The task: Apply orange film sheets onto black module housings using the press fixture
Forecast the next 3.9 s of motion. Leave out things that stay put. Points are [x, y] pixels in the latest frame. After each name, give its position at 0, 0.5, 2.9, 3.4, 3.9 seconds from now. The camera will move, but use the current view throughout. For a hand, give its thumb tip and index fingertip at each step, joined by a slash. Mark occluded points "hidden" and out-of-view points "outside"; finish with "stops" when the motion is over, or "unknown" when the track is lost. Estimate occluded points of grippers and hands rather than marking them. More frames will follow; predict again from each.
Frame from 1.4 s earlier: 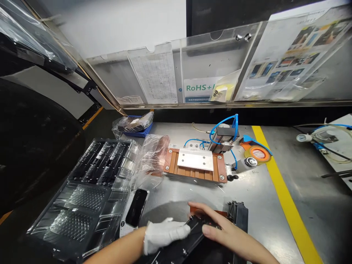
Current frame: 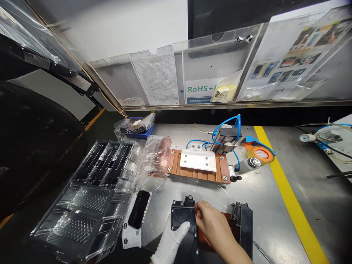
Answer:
black module housing: [184, 233] [183, 232] [172, 254] [179, 241] [174, 235]
left hand: [188, 220]/[189, 208] [187, 219]/[188, 206] [186, 236]/[191, 250] [184, 254]/[189, 243] unknown
right hand: [200, 213]/[196, 215] [197, 211]/[194, 213] [198, 233]/[189, 220] [205, 234]/[201, 224] [198, 240]/[196, 226]

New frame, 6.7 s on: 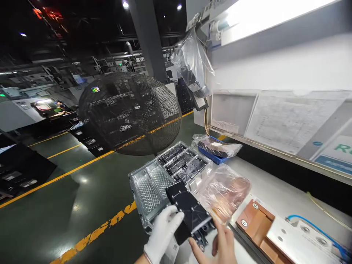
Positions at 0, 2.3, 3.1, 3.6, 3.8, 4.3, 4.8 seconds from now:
black module housing: [189, 211] [161, 175] stops
left hand: [182, 214]/[181, 212] outside outside outside outside outside outside

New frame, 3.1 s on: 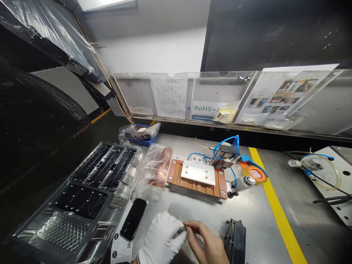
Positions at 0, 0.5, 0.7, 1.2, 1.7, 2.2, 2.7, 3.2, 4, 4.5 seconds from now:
orange film sheet: [185, 227] [188, 231] [187, 227] [179, 222] [189, 229] [222, 221] [242, 206] [198, 229] [202, 187] [199, 173]
orange film sheet: hidden hidden hidden hidden hidden [195, 200] [183, 203] stops
clear backing sheet: [183, 229] [176, 222] [176, 217] [172, 221] [176, 218] [184, 226] hidden hidden hidden hidden
left hand: [184, 230]/[184, 232] [187, 234]/[186, 237] [189, 236]/[189, 241] [190, 235]/[197, 233] [189, 238]/[193, 239] [167, 227]/[169, 237] [157, 225]/[155, 222] [189, 224]/[191, 229] [185, 177]/[183, 182] [183, 167]/[180, 169]
right hand: [187, 231]/[185, 227] [193, 223]/[191, 225] [196, 218]/[190, 224] [191, 227]/[189, 229] [198, 221]/[194, 227] [241, 217]/[237, 217] [247, 203]/[241, 204] [198, 210]/[196, 222] [220, 183]/[221, 195] [212, 170]/[219, 178]

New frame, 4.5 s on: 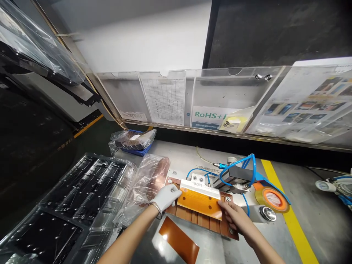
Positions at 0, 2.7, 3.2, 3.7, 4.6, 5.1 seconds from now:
black module housing: hidden outside [215, 255] [213, 245] [205, 228] outside
left hand: [180, 193]/[176, 196] [193, 237]/[182, 221] [193, 221]/[194, 219] [206, 234]/[208, 210] [172, 198]/[175, 195] [174, 225]/[171, 219]

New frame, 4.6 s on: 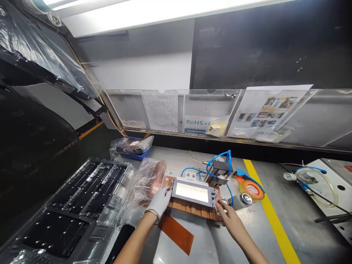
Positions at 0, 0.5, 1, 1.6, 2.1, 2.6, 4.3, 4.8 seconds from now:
black module housing: [193, 194] [193, 222] [187, 243] [185, 242] [190, 248] [184, 247] [186, 250] [185, 253]
left hand: [169, 191]/[171, 189] [171, 210]/[169, 208] [158, 216]/[160, 209] outside [157, 239]/[166, 235] [177, 256]/[186, 245] unknown
right hand: [218, 203]/[216, 202] [223, 236]/[218, 230] [216, 258]/[206, 242] [203, 259]/[200, 240] [210, 262]/[207, 246] [205, 259]/[201, 244] [203, 258]/[200, 243] outside/[204, 244]

